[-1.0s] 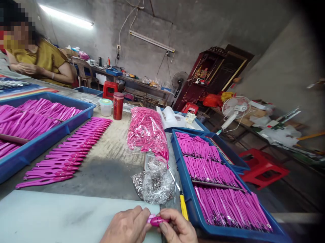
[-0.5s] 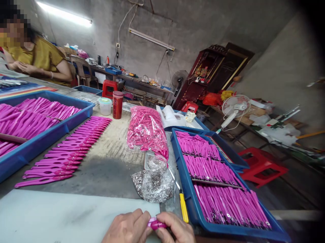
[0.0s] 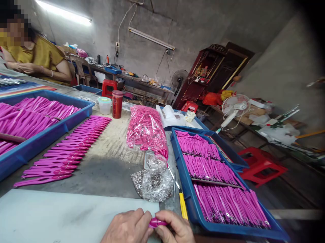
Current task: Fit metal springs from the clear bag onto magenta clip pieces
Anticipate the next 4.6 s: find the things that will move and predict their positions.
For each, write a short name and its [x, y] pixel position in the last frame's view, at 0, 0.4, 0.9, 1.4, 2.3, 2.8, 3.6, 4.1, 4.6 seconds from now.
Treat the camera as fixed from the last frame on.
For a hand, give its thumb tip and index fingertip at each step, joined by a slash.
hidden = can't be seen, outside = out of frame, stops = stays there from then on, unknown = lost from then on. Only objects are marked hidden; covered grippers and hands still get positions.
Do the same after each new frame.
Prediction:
magenta plastic clip piece: [156, 222] [156, 225] [157, 223] [156, 218] [145, 204] stops
left hand: [150, 224]/[148, 228] [149, 222]/[148, 227] [148, 221]/[149, 222] [148, 216]/[148, 219] [136, 205]/[139, 206] stops
right hand: [157, 229]/[153, 222] [156, 231]/[152, 225] [156, 230]/[152, 224] [155, 226]/[151, 218] [159, 181]/[154, 187] [158, 182]/[154, 186] [164, 210]/[161, 217] [161, 212]/[159, 222] [163, 212]/[159, 219]

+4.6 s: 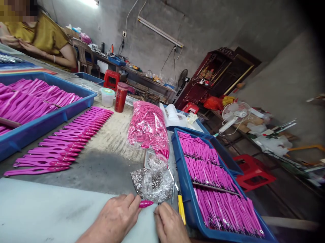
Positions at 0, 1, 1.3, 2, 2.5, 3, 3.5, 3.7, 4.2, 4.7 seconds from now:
left hand: [135, 204]/[139, 207] [133, 210]/[137, 215] [132, 211]/[137, 214] [134, 205]/[138, 210] [135, 206]/[138, 210] [135, 205]/[138, 211] [132, 208]/[137, 211] [132, 209]/[137, 211] [133, 207]/[138, 210] [137, 207]/[139, 211]
right hand: [161, 213]/[156, 219] [153, 204]/[150, 214] [152, 203]/[148, 212] [159, 179]/[155, 185] [159, 181]/[155, 184] [158, 190]/[158, 202] [152, 207]/[150, 216] [152, 205]/[150, 216] [149, 204]/[152, 212] [146, 199]/[147, 214]

